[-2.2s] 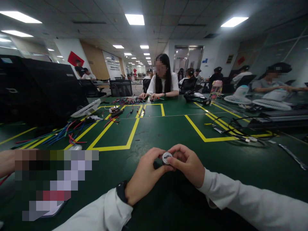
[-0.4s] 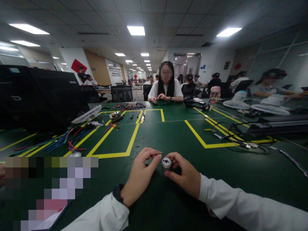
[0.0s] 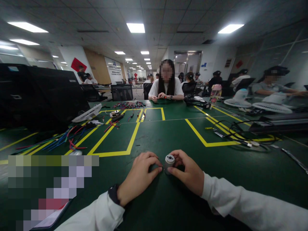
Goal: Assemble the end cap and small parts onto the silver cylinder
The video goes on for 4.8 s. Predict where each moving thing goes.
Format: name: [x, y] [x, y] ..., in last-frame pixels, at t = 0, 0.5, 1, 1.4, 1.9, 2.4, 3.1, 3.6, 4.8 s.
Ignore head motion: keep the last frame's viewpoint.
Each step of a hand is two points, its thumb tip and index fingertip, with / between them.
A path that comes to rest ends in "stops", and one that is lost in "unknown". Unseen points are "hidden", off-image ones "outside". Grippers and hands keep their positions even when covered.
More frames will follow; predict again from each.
silver cylinder with white end cap: [169, 163] [169, 164] [169, 165] [174, 161] [250, 151] [257, 155] stops
small metal nut: hidden hidden hidden hidden hidden hidden [167, 172] hidden [253, 144]
left hand: [161, 169]/[162, 168] [161, 170]/[164, 167] [162, 170]/[165, 168] [163, 171]/[165, 167] [163, 170]/[165, 167] [163, 170]/[167, 167] [159, 172]/[166, 161] [159, 170]/[166, 162] [162, 167]/[166, 163]
right hand: [170, 170]/[169, 158] [170, 172]/[168, 160] [170, 174]/[167, 160] [175, 168]/[173, 155] [245, 148]/[251, 145] [251, 153]/[260, 147] [174, 172]/[171, 173] [174, 170]/[171, 169] [258, 148]/[257, 146]

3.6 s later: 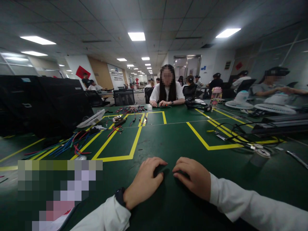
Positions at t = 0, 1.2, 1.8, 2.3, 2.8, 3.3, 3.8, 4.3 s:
left hand: [161, 174]/[168, 166] [164, 170]/[168, 167] [165, 170]/[168, 169] [165, 169]/[168, 168] [161, 163]/[163, 164] [161, 167]/[163, 172] [153, 168]/[157, 158] [154, 168]/[158, 157]
right hand: [177, 174]/[173, 173] [260, 150]/[261, 148] [262, 152]/[262, 151] [258, 156]/[263, 145] [177, 181]/[169, 173] [185, 184]/[176, 176] [228, 159]/[229, 141] [258, 162]/[259, 145]

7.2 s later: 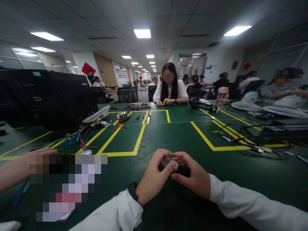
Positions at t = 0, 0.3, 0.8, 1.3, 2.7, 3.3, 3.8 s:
silver cylinder with white end cap: [173, 167] [174, 167] [174, 168] [178, 165] [271, 163] stops
small metal nut: hidden hidden hidden hidden [171, 169] [223, 158] [260, 150]
left hand: [173, 163]/[175, 157] [171, 161]/[173, 156] [170, 157]/[172, 158] [170, 172]/[175, 168] [166, 161]/[170, 156] [162, 158]/[165, 154] [162, 158]/[166, 155]
right hand: [174, 175]/[173, 156] [175, 172]/[171, 162] [175, 176]/[176, 162] [179, 169]/[180, 153] [210, 172]/[203, 164] [191, 172]/[190, 173] [262, 153]/[263, 150]

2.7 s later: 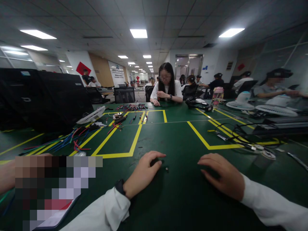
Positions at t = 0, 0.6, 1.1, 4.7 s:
small metal nut: [167, 169] [218, 157] [253, 148] hidden
right hand: [205, 171]/[199, 163] [187, 172]/[186, 172] [254, 151]/[256, 148] [269, 155]/[263, 151]

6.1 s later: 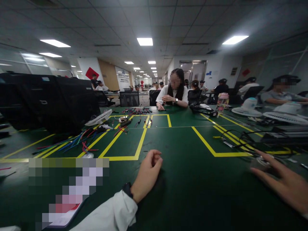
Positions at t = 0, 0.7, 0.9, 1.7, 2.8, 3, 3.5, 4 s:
silver cylinder with white end cap: hidden [180, 169] [174, 169] [174, 169] [186, 167] [195, 162] [274, 168] [272, 169]
left hand: [161, 157]/[161, 154] [172, 172]/[172, 160] [175, 174]/[175, 161] [177, 178]/[176, 164] [163, 161]/[166, 154] [159, 157]/[161, 155] [159, 158]/[159, 153] [158, 156]/[158, 153]

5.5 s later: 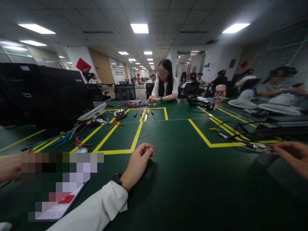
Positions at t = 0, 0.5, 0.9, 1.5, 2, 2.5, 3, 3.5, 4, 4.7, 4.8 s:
silver cylinder with white end cap: [267, 157] [267, 157] [267, 157] [267, 157] [213, 150] [173, 157] [164, 154] [167, 162] [169, 161] [174, 161] [174, 162]
left hand: [153, 148]/[154, 148] [153, 148]/[154, 148] [154, 148]/[155, 149] [152, 148]/[153, 148] [153, 148]/[154, 148] [156, 152]/[160, 150] [164, 161]/[163, 152] [171, 174]/[169, 162] [169, 156]/[171, 156] [164, 169]/[168, 162] [164, 169]/[167, 160]

